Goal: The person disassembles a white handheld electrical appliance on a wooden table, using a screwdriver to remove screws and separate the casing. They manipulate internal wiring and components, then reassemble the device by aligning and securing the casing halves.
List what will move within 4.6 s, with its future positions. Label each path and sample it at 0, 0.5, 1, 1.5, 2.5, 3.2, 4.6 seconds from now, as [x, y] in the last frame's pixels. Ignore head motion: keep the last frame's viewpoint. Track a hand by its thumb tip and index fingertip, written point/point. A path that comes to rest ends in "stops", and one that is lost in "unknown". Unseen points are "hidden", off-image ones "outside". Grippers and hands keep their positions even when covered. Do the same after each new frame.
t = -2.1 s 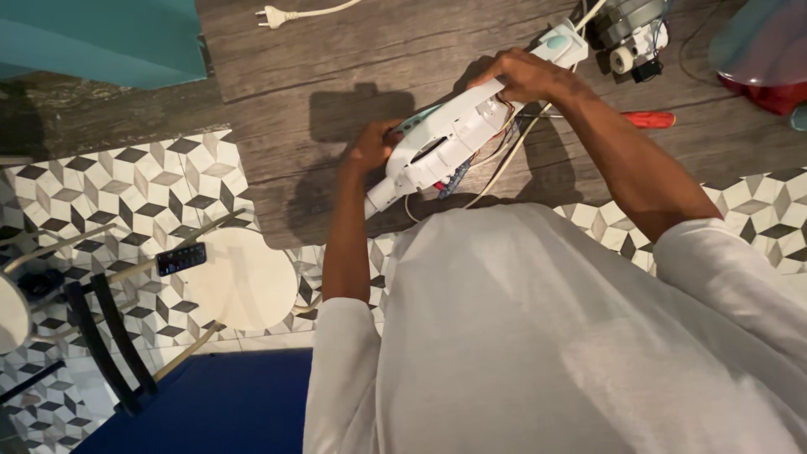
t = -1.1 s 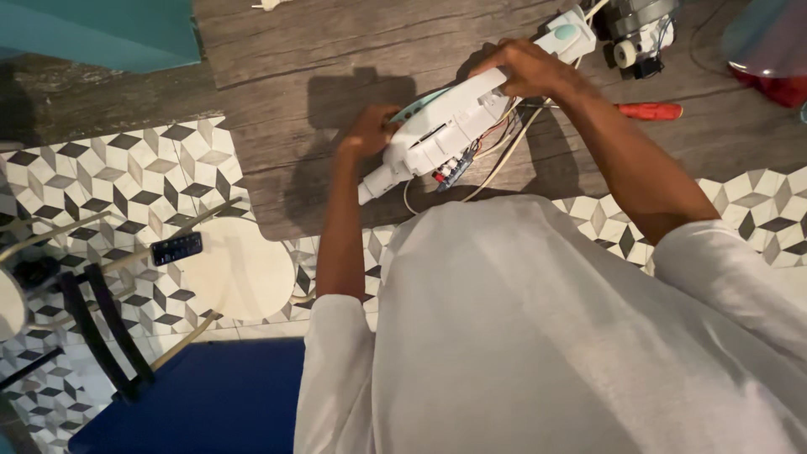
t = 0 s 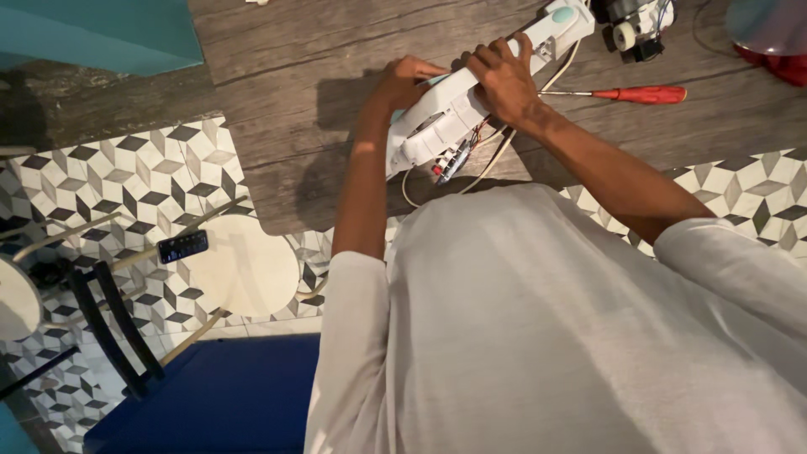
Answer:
white plastic fan housing: [464, 98] [462, 95] [459, 100] [459, 104] [470, 106] [460, 80] [483, 83]
teal oval cover plate: [431, 82] [433, 78] [431, 79] [434, 84] [377, 120] [395, 99] [735, 113]
left hand: [433, 87]/[448, 70] [440, 86]/[448, 75] [449, 83]/[455, 77] [448, 86]/[452, 81] [389, 99]/[383, 95] [398, 62]/[404, 51] [649, 94]/[648, 85]
right hand: [477, 92]/[468, 62] [480, 86]/[468, 61] [475, 93]/[462, 64] [479, 97]/[465, 70] [488, 94]/[476, 69] [419, 127]/[424, 89] [724, 147]/[719, 137]

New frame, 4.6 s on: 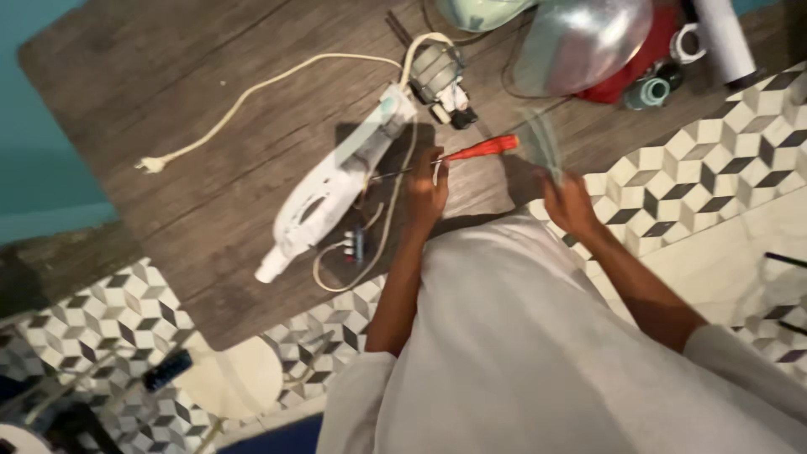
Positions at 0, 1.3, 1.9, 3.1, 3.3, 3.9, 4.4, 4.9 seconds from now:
white plastic fan housing: [333, 184] [333, 184] [333, 184] [333, 184] [342, 173] [316, 174] [302, 176] [280, 135]
teal oval cover plate: [540, 145] [691, 152] [673, 20] [677, 12] stops
red-handled screwdriver: [472, 151] [472, 151] [472, 151] [472, 138] [464, 144] [462, 141] [472, 133] [471, 126]
left hand: [446, 160]/[443, 153] [612, 125]/[607, 123] [607, 116]/[604, 112] [451, 132]/[445, 123] [428, 122]/[386, 86] [374, 133]/[350, 104] [351, 145]/[329, 109] [320, 110]/[318, 77]
right hand: [542, 178]/[539, 168] [698, 189]/[705, 172] [675, 74]/[705, 45] [507, 129]/[510, 107] [479, 125]/[483, 103] [472, 149]/[470, 106] [475, 140]/[478, 93] [475, 113]/[479, 91]

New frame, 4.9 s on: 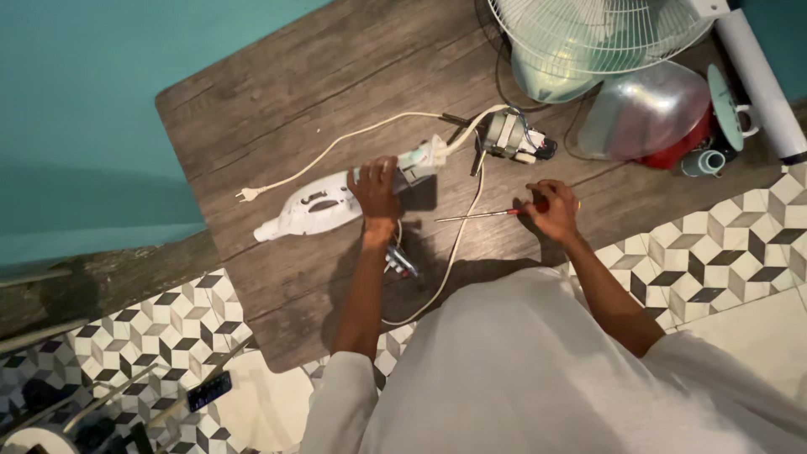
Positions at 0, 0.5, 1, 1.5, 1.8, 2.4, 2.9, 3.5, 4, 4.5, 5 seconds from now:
white plastic fan housing: [343, 198] [306, 79] [346, 68] [448, 180] stops
red-handled screwdriver: [514, 212] [506, 257] [506, 257] [506, 257] [506, 257] [506, 257] [506, 257] [487, 299] [509, 289] [604, 337] [597, 338]
grey electric motor: [509, 135] [509, 135] [509, 135] [509, 135] [485, 174] [497, 200] [497, 231] stops
push-button switch block: [401, 262] [383, 173] [384, 191] stops
cream power cord with plug: [480, 183] [480, 183] [480, 183] [480, 183] [456, 210] [444, 194] [449, 205] [450, 223] stops
small black capacitor: [547, 149] [547, 149] [547, 149] [547, 149] [547, 149] [547, 149] [547, 149] [547, 149] [547, 149] [547, 149] [532, 267]
left hand: [389, 184]/[395, 159] [379, 95]/[389, 74] [407, 95]/[407, 62] [435, 256]/[418, 235] [400, 278]/[390, 273] [335, 211]/[316, 213] [409, 242]/[393, 212] [402, 258]/[395, 239] [415, 264]/[412, 239] [489, 291]/[480, 278] [541, 277]/[530, 275]
right hand: [526, 205]/[531, 186] [505, 186]/[510, 173] [488, 201]/[495, 181] [494, 203]/[512, 209] [475, 200]/[512, 177] [492, 230]/[517, 199] [496, 262]/[514, 224] [518, 324]/[523, 283] [539, 321]/[540, 306] [643, 377]/[629, 368] [643, 383]/[630, 370]

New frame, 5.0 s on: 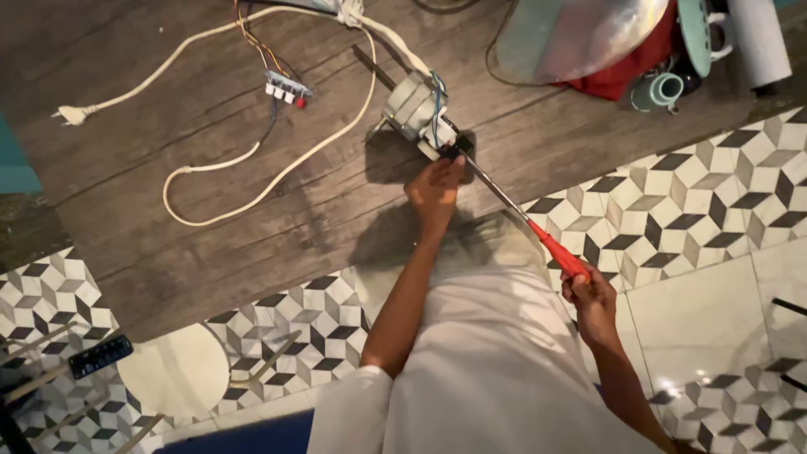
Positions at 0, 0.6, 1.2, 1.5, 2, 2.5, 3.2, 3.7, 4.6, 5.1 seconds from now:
red-handled screwdriver: [547, 242] [544, 242] [549, 232] [541, 220] [512, 223] [512, 219] [503, 216] [508, 213] [506, 212] [504, 207]
grey electric motor: [416, 108] [416, 108] [416, 108] [416, 108] [410, 74] [407, 59] stops
small black capacitor: [450, 153] [453, 149] [453, 143] [442, 136] [449, 124] [446, 107] [447, 107] [445, 106] [435, 109] [435, 109]
left hand: [461, 164]/[451, 164] [458, 165]/[451, 161] [458, 157]/[454, 159] [445, 151]/[442, 149] [447, 136]/[444, 134] [440, 115]/[438, 107] [441, 113]/[441, 105] [444, 121]/[438, 103] [468, 155]/[472, 153] [472, 163]/[467, 156]
right hand: [581, 277]/[569, 266] [579, 275]/[577, 257] [592, 274]/[600, 250] [596, 265]/[598, 239] [519, 255]/[527, 229] [509, 247]/[517, 222] [502, 243]/[509, 218] [522, 233]/[506, 236] [520, 232]/[516, 215] [499, 239]/[517, 212]

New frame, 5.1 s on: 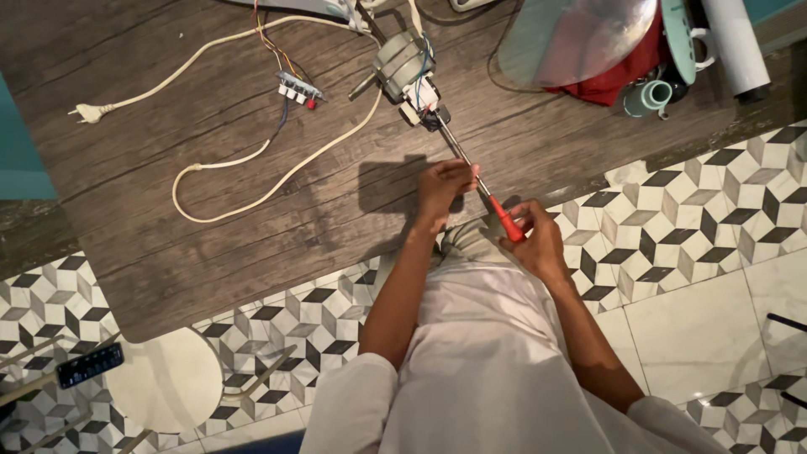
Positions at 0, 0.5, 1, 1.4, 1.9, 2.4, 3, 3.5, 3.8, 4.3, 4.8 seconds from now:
red-handled screwdriver: [502, 214] [505, 230] [508, 228] [506, 226] [491, 198] [469, 190] stops
small black capacitor: [436, 119] [436, 119] [436, 119] [436, 119] [430, 125] [424, 140] [421, 146] [429, 143] [432, 134] [438, 142] [438, 142]
left hand: [471, 169]/[466, 164] [470, 165]/[471, 150] [469, 159]/[465, 142] [456, 138]/[447, 132] [438, 132]/[418, 129] [430, 151]/[419, 136] [429, 155]/[412, 141] [434, 147]/[430, 135] [435, 143]/[431, 137] [468, 137]/[463, 136] [559, 154]/[555, 145]
right hand: [497, 241]/[514, 215] [489, 203]/[481, 197] [479, 187]/[478, 187] [480, 194]/[490, 190] [481, 146]/[492, 146] [434, 142]/[430, 127] [436, 146]/[429, 137] [437, 144]/[434, 136] [440, 141]/[436, 132] [478, 146]/[478, 128] [595, 130]/[600, 132]

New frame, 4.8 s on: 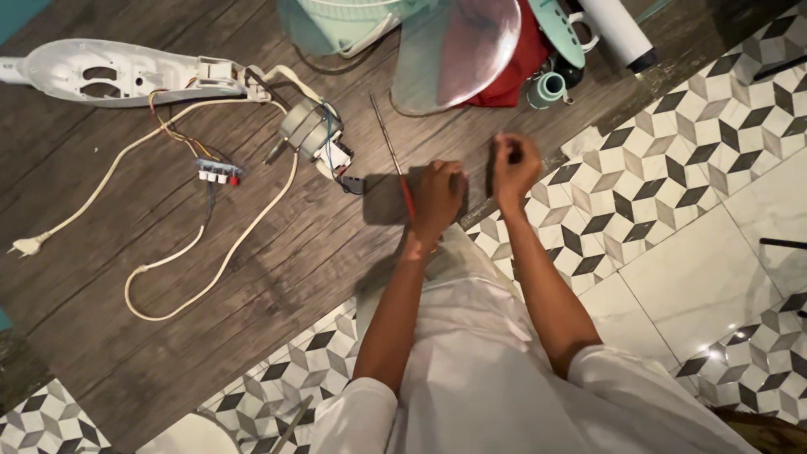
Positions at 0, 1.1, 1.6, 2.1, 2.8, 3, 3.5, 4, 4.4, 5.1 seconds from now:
red-handled screwdriver: [407, 197] [407, 197] [413, 187] [428, 199] [426, 208] [423, 215] [435, 221] [448, 237] stops
grey electric motor: [313, 130] [313, 130] [324, 123] [323, 142] stops
left hand: [466, 173]/[462, 165] [302, 137]/[260, 112] [353, 161]/[282, 119] [325, 193]/[281, 149] [366, 203]/[324, 179] [368, 199]/[348, 182] [313, 183]/[299, 174] [316, 179]/[306, 170] [328, 182]/[310, 173] [317, 181]/[303, 174]
right hand: [498, 139]/[503, 140] [523, 116]/[534, 101] [407, 219]/[427, 189] [424, 228]/[433, 216] [426, 241]/[427, 218] [426, 247]/[428, 224] [439, 253]/[439, 230] [452, 266]/[453, 243] [450, 262]/[452, 238] [442, 262]/[447, 246]

